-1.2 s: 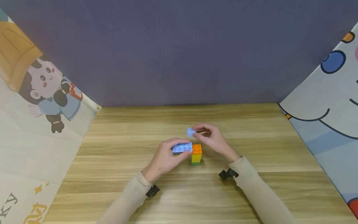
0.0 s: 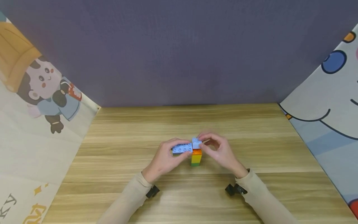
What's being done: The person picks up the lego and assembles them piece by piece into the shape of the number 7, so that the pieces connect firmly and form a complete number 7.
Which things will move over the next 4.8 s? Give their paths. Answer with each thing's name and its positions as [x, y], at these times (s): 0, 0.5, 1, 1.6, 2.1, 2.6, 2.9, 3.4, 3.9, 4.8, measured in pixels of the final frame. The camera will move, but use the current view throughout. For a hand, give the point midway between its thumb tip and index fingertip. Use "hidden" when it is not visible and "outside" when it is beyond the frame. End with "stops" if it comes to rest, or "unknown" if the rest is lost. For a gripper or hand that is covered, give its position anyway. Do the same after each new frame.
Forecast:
small light blue lego brick: [196, 144] [197, 147] [196, 147] [197, 147] [197, 147] [197, 148] [197, 148] [197, 147] [199, 137] [195, 130]
multicolored lego 7 assembly: [195, 154] [195, 155] [194, 155] [195, 155] [194, 155] [194, 155] [194, 155] [195, 155] [197, 147] [195, 140]
left hand: [193, 150] [193, 150] [193, 150] [194, 150] [187, 150] [180, 152] [180, 152] [180, 151] [180, 141] [179, 132]
right hand: [201, 145] [201, 149] [200, 152] [202, 153] [202, 153] [203, 151] [203, 158] [202, 158] [204, 153] [200, 144]

